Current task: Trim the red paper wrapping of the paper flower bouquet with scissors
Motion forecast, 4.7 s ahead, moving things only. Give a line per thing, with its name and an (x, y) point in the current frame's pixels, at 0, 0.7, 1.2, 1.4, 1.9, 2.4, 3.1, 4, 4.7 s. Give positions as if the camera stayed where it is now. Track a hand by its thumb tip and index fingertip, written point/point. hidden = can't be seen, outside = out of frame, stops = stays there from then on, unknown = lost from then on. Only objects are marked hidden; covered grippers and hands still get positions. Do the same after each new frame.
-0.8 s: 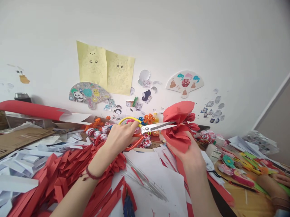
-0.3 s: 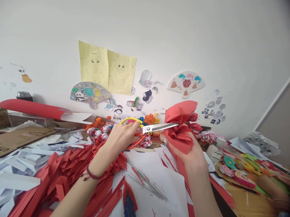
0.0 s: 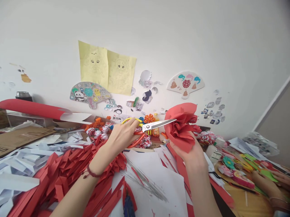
scissors with yellow and red handles: (147, 127) (149, 130) (150, 130) (150, 130) (150, 130) (149, 131) (145, 128) (153, 132) (154, 132)
left hand: (138, 131)/(137, 128) (144, 135)/(139, 129) (141, 135)/(139, 131) (141, 136)/(138, 132) (141, 135)/(138, 132) (143, 136)/(139, 133) (144, 133)/(139, 128) (149, 138)/(145, 135) (148, 138)/(144, 137)
right hand: (183, 132)/(183, 129) (181, 133)/(184, 128) (183, 134)/(185, 128) (186, 131)/(185, 126) (185, 132)/(187, 127) (182, 124)/(182, 122) (183, 125)/(183, 124) (181, 124)/(178, 124) (184, 125)/(180, 124)

